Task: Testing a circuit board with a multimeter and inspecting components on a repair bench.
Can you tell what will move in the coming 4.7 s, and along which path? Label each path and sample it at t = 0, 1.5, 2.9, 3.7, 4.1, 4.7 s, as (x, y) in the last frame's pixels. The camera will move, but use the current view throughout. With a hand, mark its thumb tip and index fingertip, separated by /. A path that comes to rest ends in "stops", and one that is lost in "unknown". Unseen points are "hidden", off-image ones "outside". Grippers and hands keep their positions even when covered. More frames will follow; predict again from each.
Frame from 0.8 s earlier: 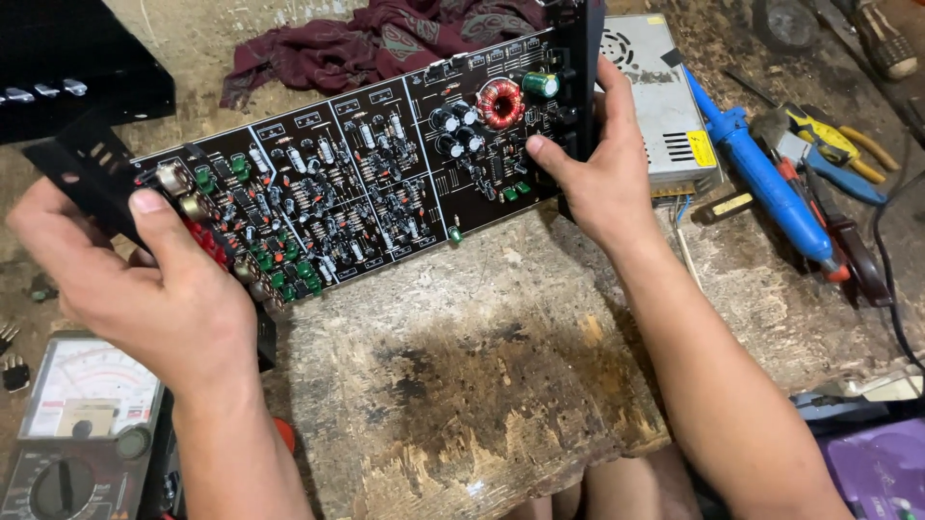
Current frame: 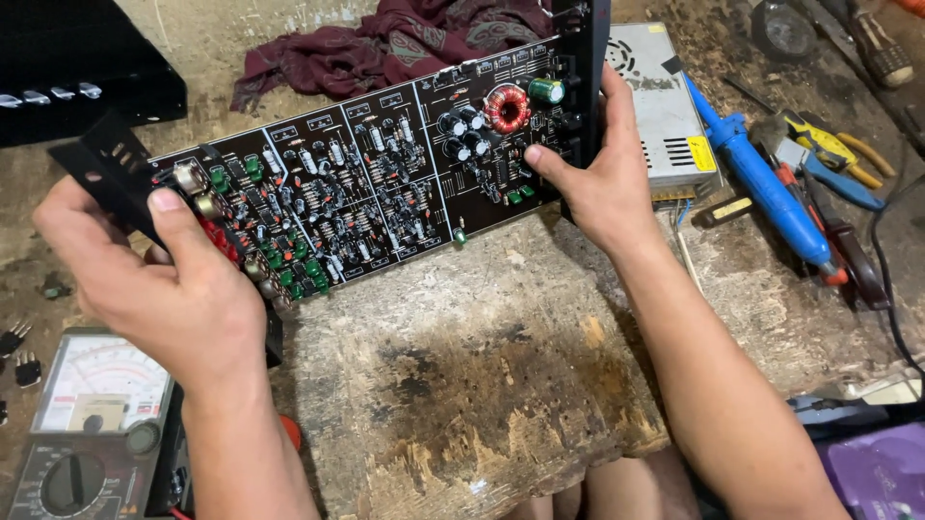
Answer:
amplifier circuit board with black end plates: (369, 181) (443, 277) (429, 377) (422, 341) (445, 311) (433, 331)
left hand: (156, 197)/(120, 196) (516, 297)/(581, 275) (588, 411)/(595, 428) (587, 402)/(577, 415) (584, 354)/(561, 383) (577, 361)/(582, 393)
right hand: (529, 152)/(595, 61) (717, 295)/(752, 191) (645, 473)/(674, 430) (647, 436)/(643, 387) outside outside

